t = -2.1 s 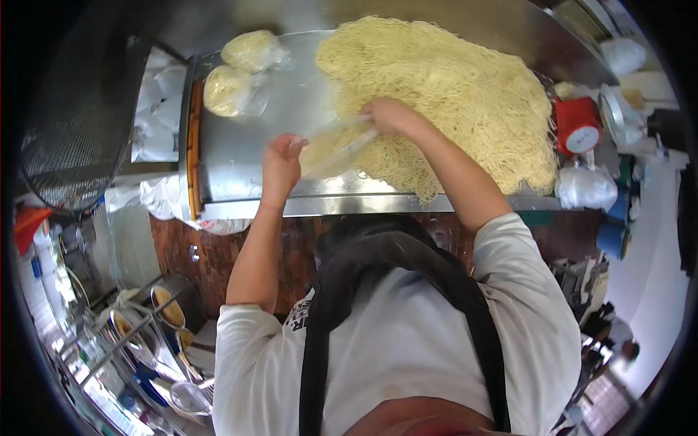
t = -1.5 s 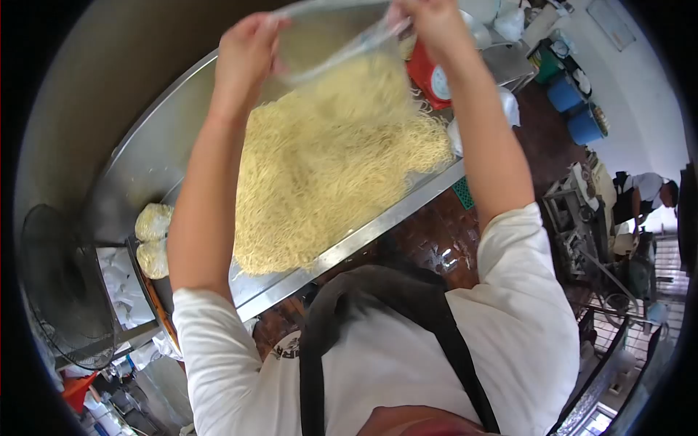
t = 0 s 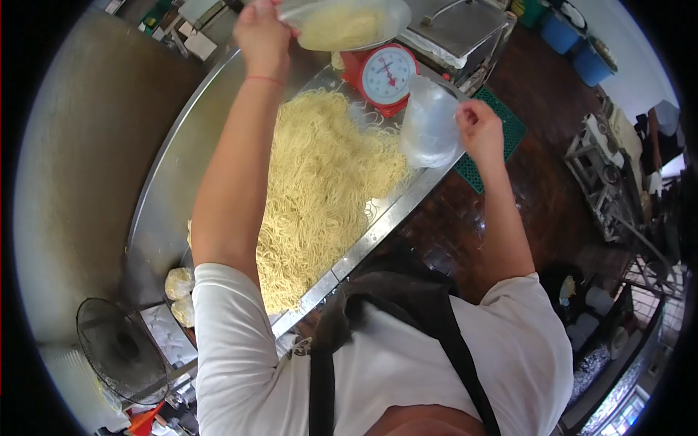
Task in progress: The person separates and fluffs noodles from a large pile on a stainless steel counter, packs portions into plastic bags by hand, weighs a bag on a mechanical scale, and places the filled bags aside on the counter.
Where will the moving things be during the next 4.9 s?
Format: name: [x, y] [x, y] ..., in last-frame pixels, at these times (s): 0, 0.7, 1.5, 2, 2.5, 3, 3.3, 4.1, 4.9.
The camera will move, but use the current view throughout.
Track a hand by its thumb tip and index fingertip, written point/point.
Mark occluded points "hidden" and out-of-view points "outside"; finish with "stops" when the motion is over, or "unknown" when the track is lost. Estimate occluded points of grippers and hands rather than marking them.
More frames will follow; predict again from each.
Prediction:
clear plastic bag of noodles: [338, 24] [199, 336] [188, 338] stops
clear plastic bag of noodles: [434, 112] [354, 80] [185, 297] [198, 309] [217, 337] [199, 339] [206, 339] stops
left hand: [266, 2]/outside [156, 339]/[158, 337] [174, 305]/[187, 290] [190, 312]/[190, 307] [201, 339]/[198, 332] [189, 339]/[185, 343] [188, 330]/[188, 340] [190, 333]/[190, 344] [191, 337]/[193, 348]
right hand: [460, 113]/[462, 107] [385, 99]/[382, 88] [190, 314]/[189, 308] [202, 315]/[198, 313] [209, 270]/[198, 263] [141, 282]/[138, 269] [219, 255]/[207, 247] [192, 273]/[184, 265] [211, 270]/[204, 264]

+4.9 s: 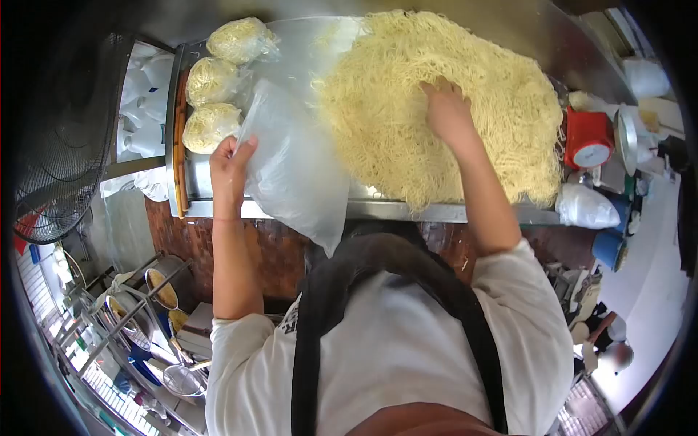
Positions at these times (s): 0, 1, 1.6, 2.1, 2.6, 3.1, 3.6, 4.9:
clear plastic bag of noodles: [296, 166] [273, 173] [306, 162] [311, 163] [327, 166] [320, 163] outside [295, 114]
left hand: [253, 138]/[237, 160] [230, 155]/[219, 176] [271, 131]/[253, 151] [276, 140]/[258, 160] [262, 141]/[271, 127] [255, 113]/[258, 119] outside [325, 146]/[322, 147]
right hand: [436, 99]/[423, 79] [365, 73]/[360, 56] [429, 69]/[422, 51] [459, 96]/[452, 72] [471, 112]/[469, 95] [475, 75]/[483, 60] [578, 36]/outside [340, 121]/[333, 111]

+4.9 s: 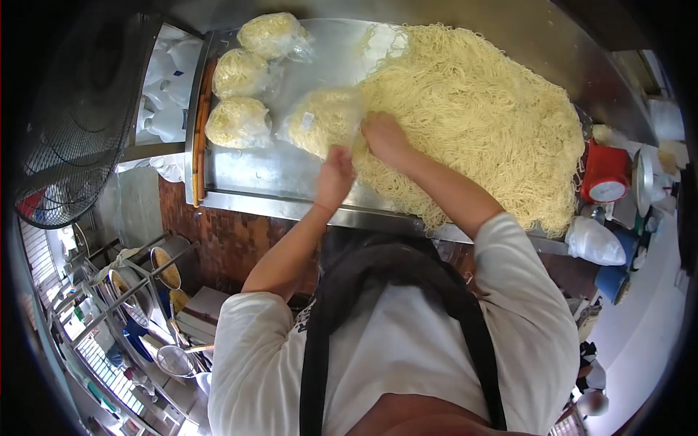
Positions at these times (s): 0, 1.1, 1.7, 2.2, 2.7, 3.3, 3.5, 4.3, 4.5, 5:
clear plastic bag of noodles: [323, 120] [315, 172] [340, 127] [335, 128] [343, 144] [343, 133] [341, 130] [341, 149] [334, 143] [335, 146]
left hand: [350, 156]/[348, 156] [313, 167]/[318, 133] [331, 152]/[329, 128] [343, 134]/[346, 139] [308, 120]/[312, 119] [364, 138]/[356, 127] [369, 141]/[360, 136] [313, 122]/[313, 111] [374, 155]/[374, 145] [312, 167]/[307, 171]
right hand: [368, 132]/[361, 121] [451, 94]/[445, 72] [493, 107]/[488, 100] [338, 134]/[336, 123] [375, 142]/[369, 133] [377, 145]/[368, 123] [393, 135]/[389, 118] [390, 143]/[383, 118] [371, 158]/[370, 148] [409, 139]/[409, 110]

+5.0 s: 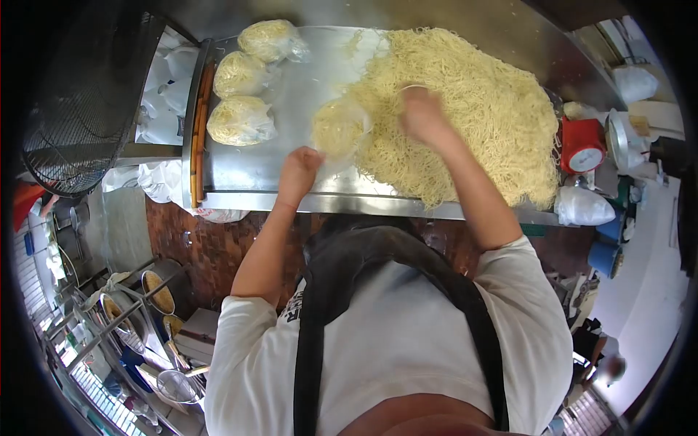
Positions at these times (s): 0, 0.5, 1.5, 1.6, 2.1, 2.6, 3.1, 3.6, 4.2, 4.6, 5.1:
clear plastic bag of noodles: [340, 128] [391, 157] [639, 169] [640, 171] [633, 165] [623, 187] [375, 102] [290, 73] stops
clear plastic bag with blue print: hidden hidden hidden hidden [609, 223] [610, 217] [645, 206] [437, 151] [336, 148] [315, 94] [444, 41]
left hand: [319, 149]/[313, 155] [390, 141]/[379, 148] [654, 154]/[650, 148] [657, 158]/[653, 151] [647, 159]/[642, 149] [660, 169]/[654, 170] [333, 8]/[343, 19] [408, 106]/[410, 94] [323, 141]/[312, 122] [296, 72]/[296, 79] [451, 81]/[468, 65]
right hand: [407, 116]/[403, 93] [444, 147]/[430, 139] [621, 234]/[629, 228] [614, 236]/[621, 228] [609, 233]/[623, 223] [630, 228]/[630, 224] [636, 229]/[640, 226] [477, 110]/[463, 111] [391, 92]/[379, 73] [477, 17]/[482, 5] [453, 32]/[438, 22]

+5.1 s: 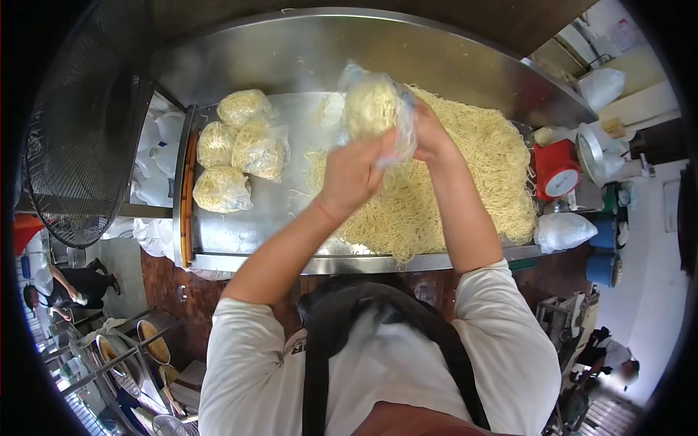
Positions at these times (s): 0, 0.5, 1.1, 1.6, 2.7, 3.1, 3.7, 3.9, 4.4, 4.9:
clear plastic bag with blue print: [376, 112] [333, 148] [332, 148] [333, 164] [314, 179] [296, 178] [293, 197] [290, 202] [314, 195] [319, 199]
left hand: [382, 152]/[397, 134] [320, 172]/[320, 168] [355, 173]/[351, 172] [359, 182]/[357, 181] [314, 179]/[315, 160] [289, 184]/[294, 160] [320, 224]/[309, 212] [309, 218]/[305, 220] [277, 177]/[282, 181] [299, 174]/[298, 170]
right hand: [384, 101]/[375, 91] [366, 179]/[353, 168] [342, 151]/[338, 142] [368, 179]/[362, 166] [379, 146]/[368, 131] [446, 114]/[447, 102] [337, 189]/[328, 183] [319, 200]/[316, 194] [343, 188]/[335, 173] [335, 192]/[321, 183]

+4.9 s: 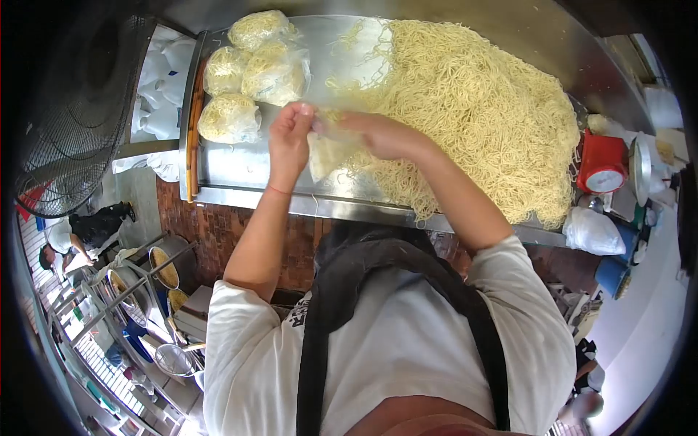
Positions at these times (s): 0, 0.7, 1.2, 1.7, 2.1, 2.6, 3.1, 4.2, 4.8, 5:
clear plastic bag with blue print: [333, 142] [312, 151] [328, 143] [318, 137] [333, 131] [330, 133] [324, 143] [369, 196] [674, 225] [658, 214]
left hand: [309, 110]/[311, 104] [308, 155]/[314, 134] [313, 138]/[318, 118] [281, 120]/[290, 126] [301, 126]/[304, 130] [356, 141]/[359, 135] [294, 131]/[306, 136] [347, 133]/[357, 148] unknown
right hand: [354, 134]/[338, 121] [367, 120]/[361, 97] [454, 68]/[438, 52] [343, 149]/[342, 133] [349, 149]/[356, 137] [369, 142]/[369, 143] [343, 152]/[342, 116] [424, 179]/[418, 173] [677, 252]/[681, 244] [662, 261]/[666, 256]

